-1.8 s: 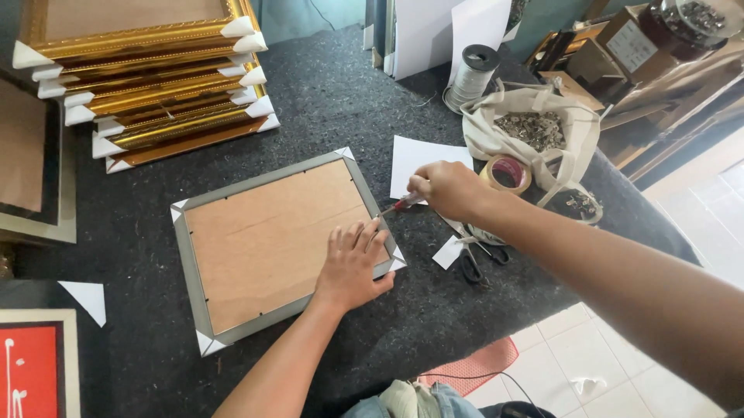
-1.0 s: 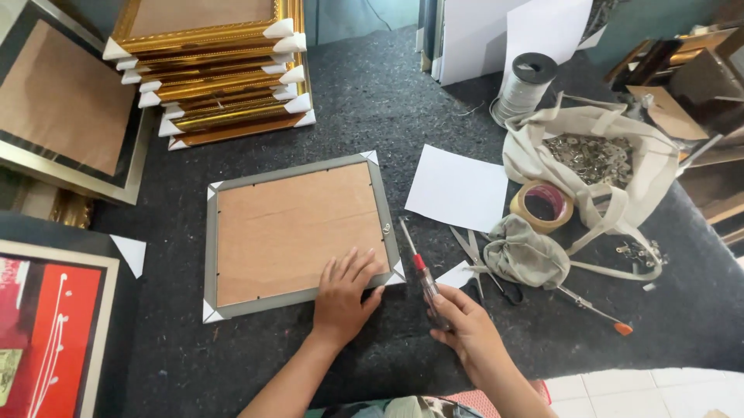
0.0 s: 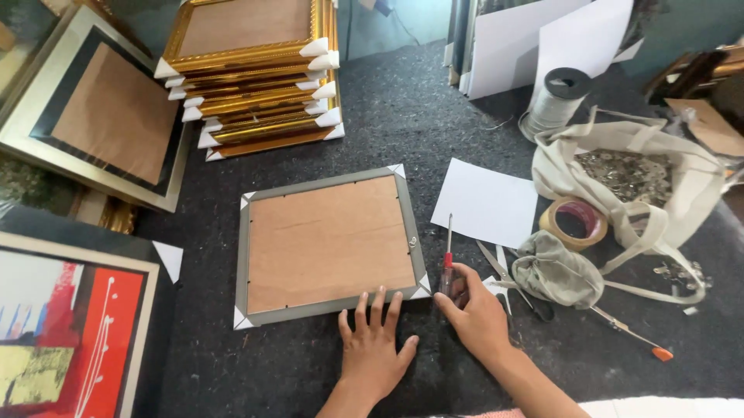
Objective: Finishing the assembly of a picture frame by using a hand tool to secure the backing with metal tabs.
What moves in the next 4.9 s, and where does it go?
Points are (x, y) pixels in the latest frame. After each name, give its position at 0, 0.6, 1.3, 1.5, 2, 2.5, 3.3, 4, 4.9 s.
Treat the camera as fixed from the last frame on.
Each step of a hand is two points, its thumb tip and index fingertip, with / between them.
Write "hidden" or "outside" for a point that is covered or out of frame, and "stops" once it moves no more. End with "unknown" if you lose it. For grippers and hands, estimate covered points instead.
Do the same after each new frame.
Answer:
red-collared screwdriver: (449, 260) (493, 305) (626, 236) (647, 214) (690, 175) (670, 148) (653, 142) (649, 160) (629, 143)
small grey cloth pouch: (556, 273) (556, 273) (537, 264) (528, 242) (567, 244) stops
left hand: (415, 338)/(399, 295) (404, 351)/(396, 303) (556, 261)/(550, 233) (581, 244)/(579, 222) (601, 182)/(592, 169) (612, 158)/(621, 149) (599, 177)/(600, 170) (607, 158)/(609, 157) (557, 170)/(569, 159)
right hand: (438, 295)/(451, 268) (477, 329)/(485, 295) (589, 248)/(595, 245) (606, 216)/(610, 217) (656, 175)/(647, 175) (649, 158)/(644, 154) (636, 148)/(637, 147) (634, 164)/(636, 163) (617, 160)/(616, 147)

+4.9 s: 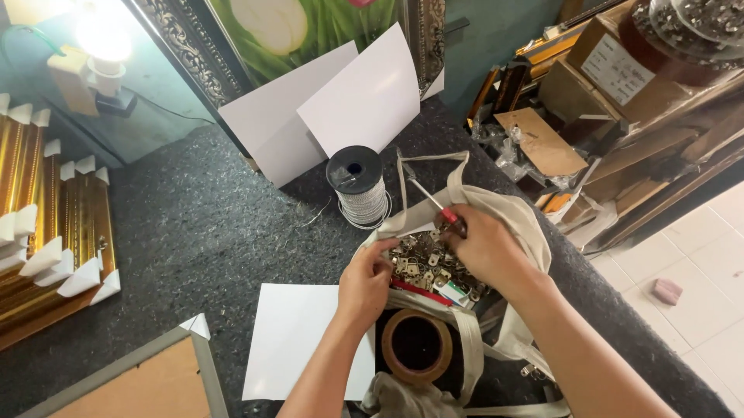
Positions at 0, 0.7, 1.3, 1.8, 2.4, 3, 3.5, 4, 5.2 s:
red-collared screwdriver: (449, 216) (421, 209) (443, 185) (410, 225) (417, 222) (391, 225) (458, 229) (529, 307) outside
left hand: (385, 267)/(398, 244) (379, 266)/(391, 229) (381, 265)/(391, 221) (384, 264)/(388, 235) (380, 266)/(394, 257) (380, 270)/(389, 236) (398, 271)/(399, 265) (427, 387)/(433, 355) outside
right hand: (440, 244)/(440, 220) (416, 234)/(409, 225) (428, 214)/(424, 195) (416, 253)/(403, 250) (428, 244)/(417, 238) (405, 238)/(398, 230) (435, 262)/(444, 239) (492, 352)/(488, 299) outside

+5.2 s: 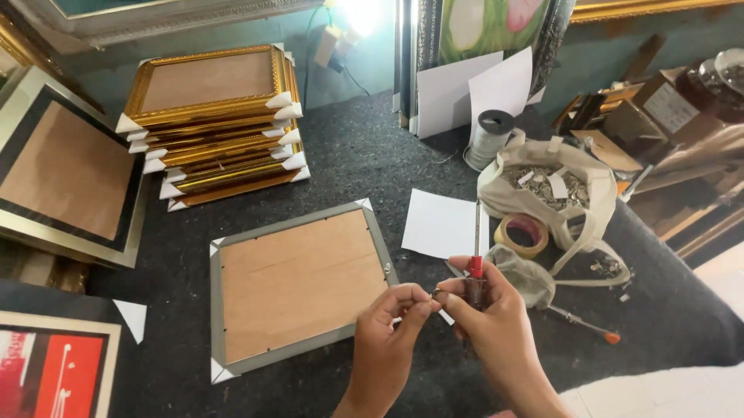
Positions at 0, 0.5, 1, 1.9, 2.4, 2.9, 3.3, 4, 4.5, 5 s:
red-collared screwdriver: (477, 267) (445, 302) (438, 273) (382, 291) (389, 280) (386, 277) (329, 302) (246, 345) (245, 347) (254, 342)
small metal hanger tab: (434, 298) (396, 330) (399, 306) (331, 316) (199, 314) (230, 314) (220, 306) (229, 319) (229, 319) (226, 325)
left hand: (429, 299)/(432, 301) (393, 331)/(397, 341) (395, 305)/(401, 309) (328, 314)/(331, 318) (192, 315)/(194, 314) (228, 315)/(230, 318) (215, 311)/(223, 304) (226, 324)/(232, 317) (226, 324)/(231, 320) (222, 327)/(228, 324)
right hand: (444, 292)/(449, 266) (404, 328)/(417, 296) (405, 304)/(413, 276) (370, 314)/(364, 297) (383, 302)/(377, 281) (377, 296)/(380, 276) (309, 324)/(336, 296) (245, 356)/(240, 336) (246, 359)/(241, 336) (274, 374)/(250, 335)

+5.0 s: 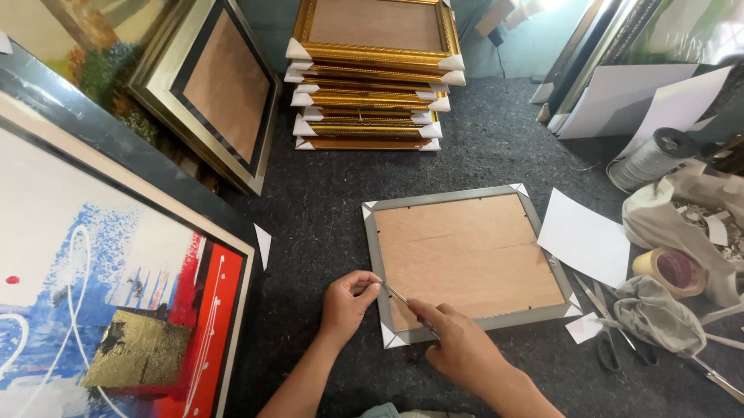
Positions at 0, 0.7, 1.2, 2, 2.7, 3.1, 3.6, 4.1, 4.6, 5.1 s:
red-collared screwdriver: (414, 310) (405, 290) (404, 280) (395, 281) (406, 290) (406, 291) (407, 291) (408, 293) (396, 279) (391, 275)
right hand: (436, 349)/(408, 302) (425, 303)/(412, 294) (428, 281)/(421, 263) (414, 288)/(408, 278) (424, 297)/(414, 288) (425, 299)/(413, 290) (426, 299)/(412, 292) (426, 298)/(413, 290) (409, 273)/(400, 272) (398, 272)/(389, 274)

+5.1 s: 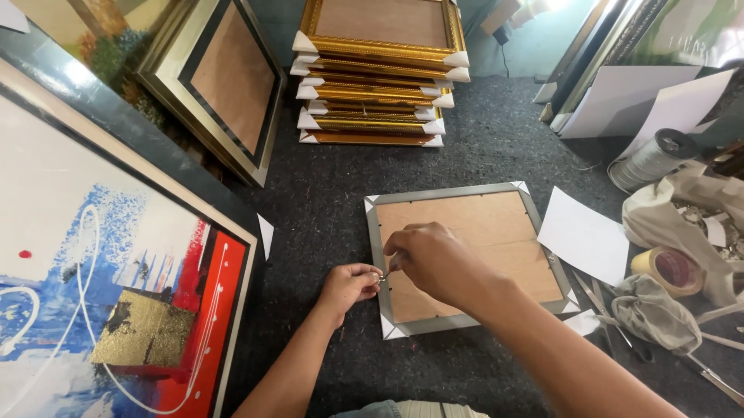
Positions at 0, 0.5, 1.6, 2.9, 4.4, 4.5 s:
red-collared screwdriver: (394, 264) (393, 261) (419, 291) (433, 295) (410, 304) (410, 304)
left hand: (377, 276)/(380, 272) (375, 278)/(378, 274) (379, 299)/(377, 279) (373, 265)/(375, 264) (376, 273)/(374, 267) (377, 273)/(375, 267)
right hand: (401, 261)/(392, 262) (398, 255)/(392, 261) (432, 304)/(424, 287) (435, 314)/(419, 300) (417, 322)/(401, 295) (417, 321)/(402, 295)

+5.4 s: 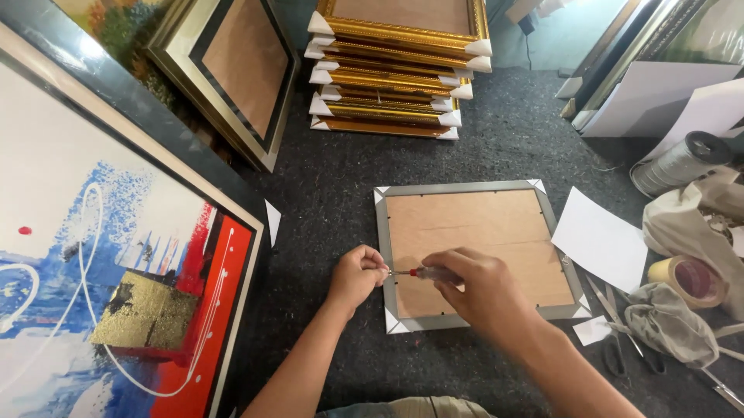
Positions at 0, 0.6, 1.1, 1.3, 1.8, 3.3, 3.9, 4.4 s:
red-collared screwdriver: (415, 273) (402, 259) (401, 255) (400, 255) (396, 260) (400, 260) stops
left hand: (383, 271)/(383, 268) (382, 273)/(379, 261) (381, 270)/(377, 261) (380, 275)/(375, 264) (375, 284)/(380, 272) (387, 288)/(383, 273) (391, 285)/(385, 265) (404, 297)/(380, 268)
right hand: (438, 283)/(424, 265) (415, 260)/(400, 243) (404, 252)/(398, 248) (398, 258)/(413, 243) (402, 255)/(409, 262) (392, 244)/(418, 248) (399, 256)/(428, 269) (406, 233)/(417, 241)

